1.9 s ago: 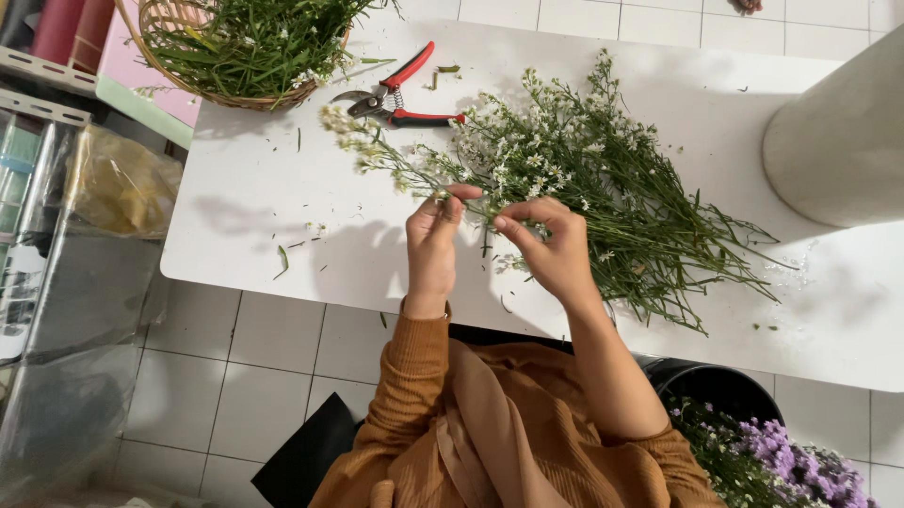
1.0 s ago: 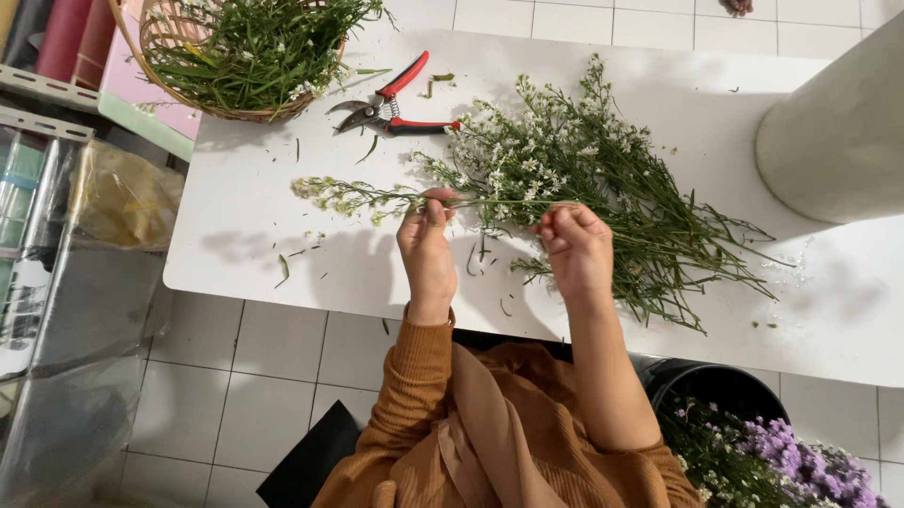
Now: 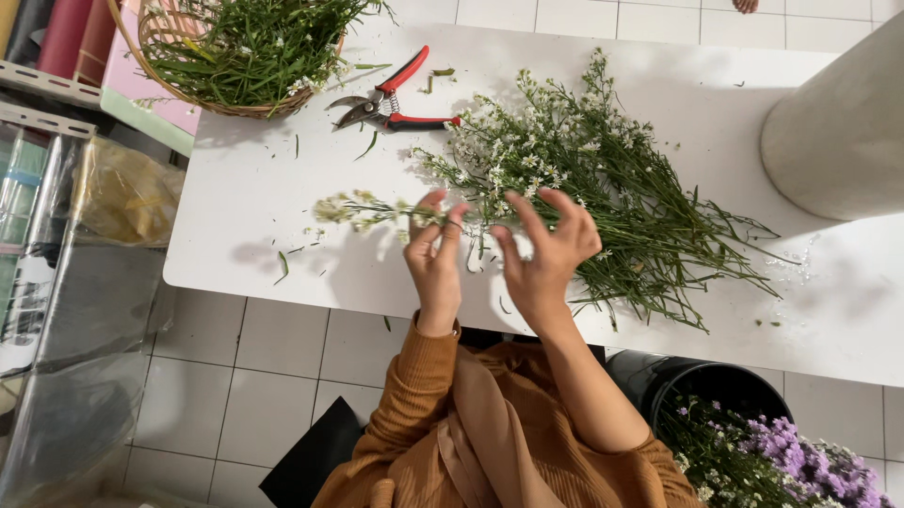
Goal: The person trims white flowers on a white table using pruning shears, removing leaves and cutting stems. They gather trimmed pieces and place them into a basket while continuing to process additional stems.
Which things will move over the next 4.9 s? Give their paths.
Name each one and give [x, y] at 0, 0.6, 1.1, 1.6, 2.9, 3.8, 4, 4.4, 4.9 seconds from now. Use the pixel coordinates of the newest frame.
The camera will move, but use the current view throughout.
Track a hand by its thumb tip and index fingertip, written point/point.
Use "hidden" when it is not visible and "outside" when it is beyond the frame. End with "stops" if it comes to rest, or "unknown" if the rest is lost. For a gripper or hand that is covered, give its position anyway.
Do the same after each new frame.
white flower stem: [431, 214] [263, 176] [293, 196] stops
white flower stem: hidden hidden hidden [544, 168] [490, 215] [472, 219] [418, 218] [466, 227] [401, 204]
left hand: [461, 212]/[467, 201] [285, 192]/[300, 194] [306, 243]/[278, 212] [400, 269]/[387, 245] [528, 215]/[530, 213] [478, 211]/[486, 207] [406, 214]/[408, 207] [443, 222]/[446, 213] [384, 207]/[386, 197]
right hand: [494, 221]/[507, 199] [588, 221]/[589, 203] [622, 238]/[630, 229] [647, 227]/[652, 217] [551, 227]/[557, 229] [627, 223]/[629, 230] [658, 221]/[678, 198] [577, 226]/[566, 190] [635, 203]/[614, 210]

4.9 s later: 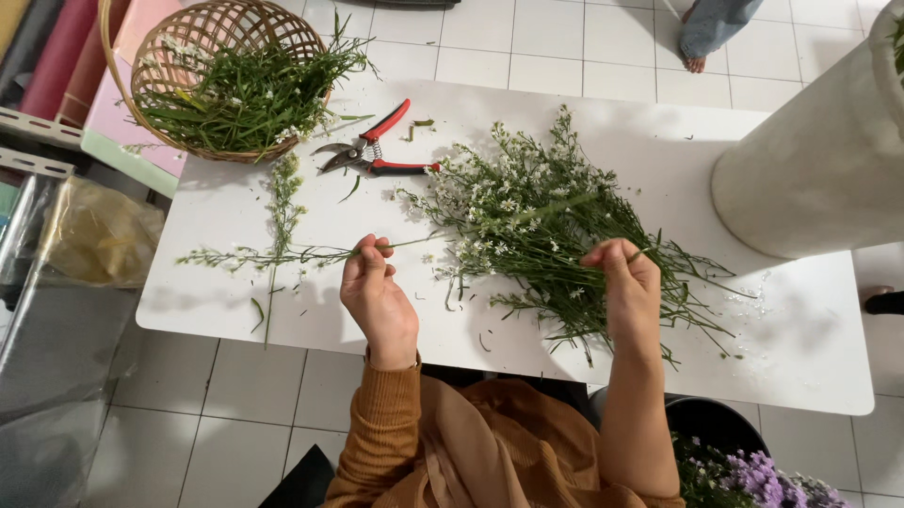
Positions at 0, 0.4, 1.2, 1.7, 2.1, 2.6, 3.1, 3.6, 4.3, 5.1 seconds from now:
white flower stem: [388, 247] [414, 253] [436, 250] [361, 272] [376, 272] [252, 268] [287, 278] [293, 287] stops
white flower stem: hidden hidden hidden hidden hidden hidden [610, 225] [497, 275] [466, 286] [475, 267]
left hand: [371, 248]/[374, 239] [394, 251]/[395, 243] [428, 251]/[430, 244] [363, 267]/[368, 266] [366, 269]/[370, 267] [239, 301]/[243, 296] [299, 284]/[283, 275] [528, 287]/[521, 275] [505, 281]/[505, 280] [496, 262]/[497, 258]
right hand: [607, 245]/[589, 252] [589, 240]/[575, 255] [567, 254]/[560, 233] [623, 243]/[613, 253] [601, 228]/[594, 234] [585, 268]/[583, 255] [620, 254]/[619, 242] [538, 279]/[535, 265] [559, 279]/[567, 265] [538, 278]/[548, 237]

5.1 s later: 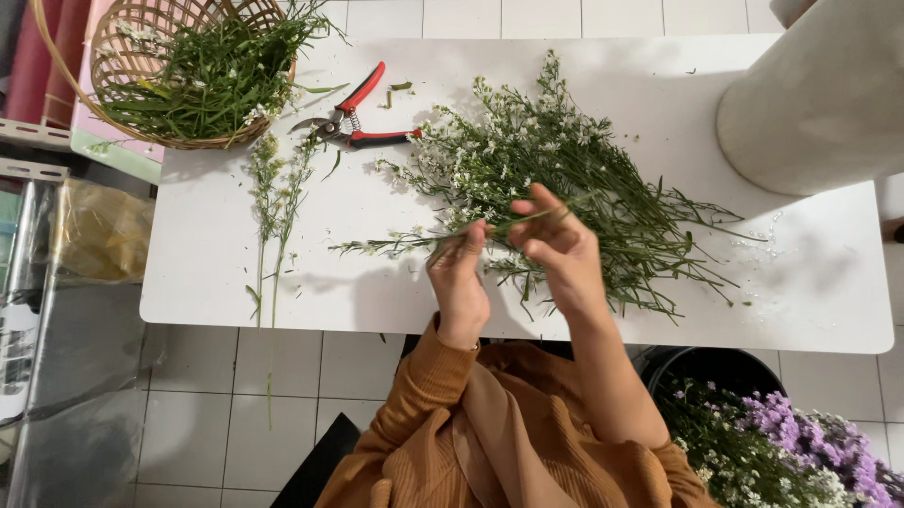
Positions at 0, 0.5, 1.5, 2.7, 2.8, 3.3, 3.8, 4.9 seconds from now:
white flower stem: [459, 236] [449, 241] [396, 251] [272, 231] hidden hidden hidden hidden
white flower stem: hidden hidden hidden [585, 165] [583, 166] [493, 196] [467, 189] [441, 223]
left hand: [480, 228]/[481, 224] [477, 231]/[479, 233] [419, 246]/[425, 247] [299, 240]/[276, 231] [325, 237]/[307, 228] [510, 208]/[510, 197] [459, 188]/[452, 184] [455, 217]/[448, 217]
right hand: [525, 241]/[534, 196] [551, 246]/[539, 206] [578, 222]/[561, 213] [600, 191]/[604, 177] [606, 185]/[601, 181] [535, 222]/[525, 200] [518, 201]/[512, 207] [524, 213]/[515, 196]

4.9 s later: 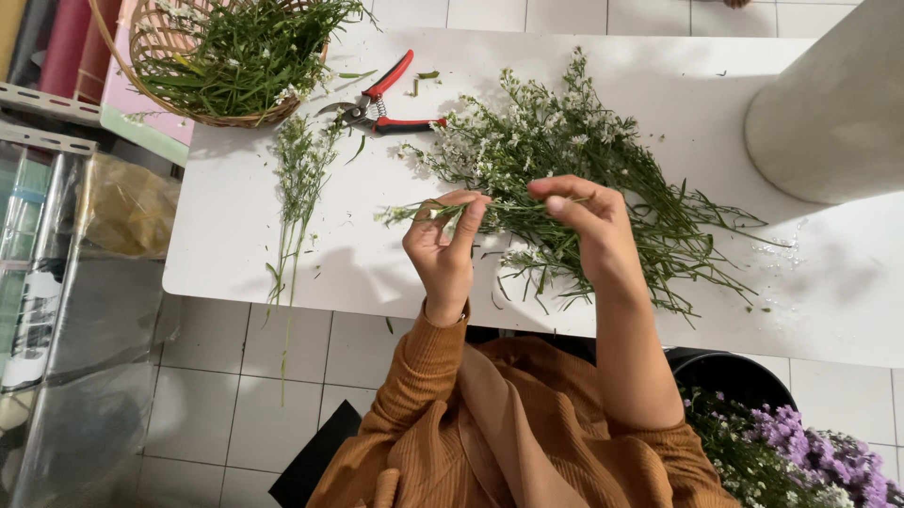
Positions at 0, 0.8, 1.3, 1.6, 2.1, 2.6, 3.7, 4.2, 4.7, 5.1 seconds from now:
white flower stem: [466, 207] [463, 219] [299, 176] [294, 165] hidden hidden hidden hidden hidden hidden
white flower stem: hidden hidden hidden hidden [600, 181] [535, 190] [533, 214] [505, 195] [522, 217] [476, 207]
left hand: [481, 202]/[474, 202] [456, 211]/[451, 216] [306, 169]/[304, 167] [298, 173]/[298, 173] [425, 204]/[419, 197] [543, 193]/[541, 195] [564, 207]/[556, 171] [504, 199]/[501, 190] [504, 219]/[504, 211] [457, 212]/[458, 208]
right hand: [549, 203]/[541, 187] [521, 223]/[521, 219] [567, 221]/[566, 211] [595, 224]/[602, 209] [660, 209]/[668, 204] [578, 213]/[589, 208] [586, 213]/[586, 206] [632, 196]/[630, 194] [522, 223]/[526, 201] [594, 207]/[584, 192]

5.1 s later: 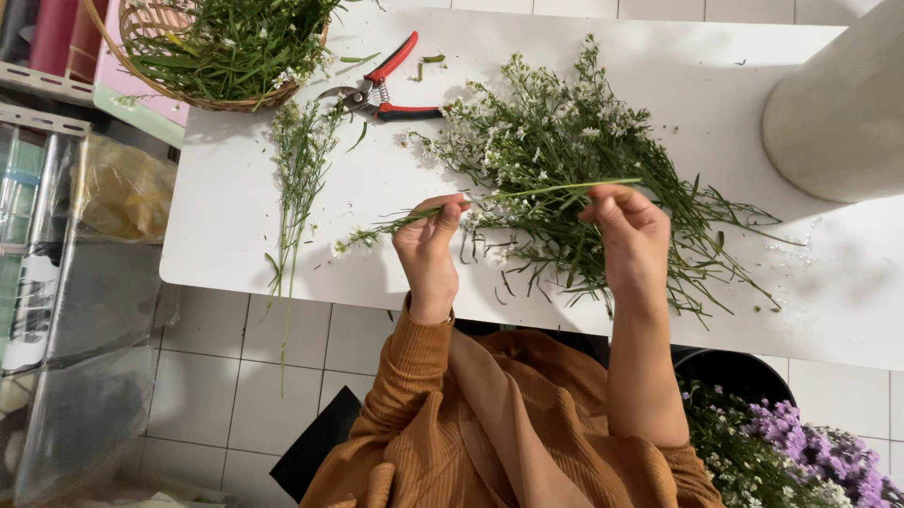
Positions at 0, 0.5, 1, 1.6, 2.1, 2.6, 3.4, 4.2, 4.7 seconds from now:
white flower stem: [480, 200] [476, 207] [510, 218] [473, 219] [482, 225] [199, 264] [291, 200] hidden hidden
white flower stem: hidden hidden hidden hidden hidden hidden [633, 129] [521, 212] [487, 200]
left hand: [460, 205]/[462, 201] [444, 209]/[447, 206] [487, 218]/[489, 216] [460, 213]/[462, 212] [493, 222]/[490, 221] [224, 244]/[218, 233] [310, 190]/[286, 174] [528, 211]/[529, 207] [489, 199]/[491, 194]
right hand: [603, 202]/[592, 185] [646, 193]/[625, 211] [545, 216]/[538, 222] [632, 206]/[612, 226] [555, 202]/[560, 209] [590, 216]/[611, 186] [636, 202]/[651, 183] [549, 226]/[555, 220] [613, 187]/[616, 183]

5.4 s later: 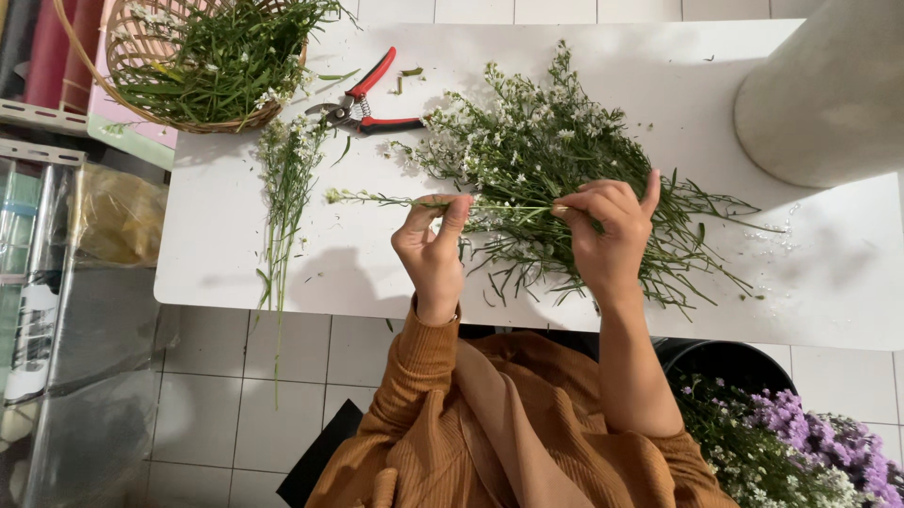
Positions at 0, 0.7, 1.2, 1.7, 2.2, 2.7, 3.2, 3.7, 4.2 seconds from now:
white flower stem: [452, 206] [472, 221] [484, 216] [452, 211] [224, 200] [277, 195] hidden hidden hidden
white flower stem: hidden hidden hidden hidden hidden hidden [577, 169] [527, 177] [503, 190]
left hand: [470, 200]/[469, 201] [489, 221]/[497, 216] [501, 217]/[505, 213] [462, 207]/[469, 205] [236, 199]/[233, 189] [280, 189]/[277, 189] [286, 275]/[285, 260] [527, 219]/[528, 198] [480, 189]/[484, 184]
right hand: [552, 202]/[556, 203] [532, 212]/[533, 198] [514, 219]/[520, 220] [526, 221]/[536, 222] [593, 200]/[599, 186] [595, 224]/[601, 200] [611, 211]/[611, 199] [607, 214]/[602, 206] [571, 232]/[582, 197]

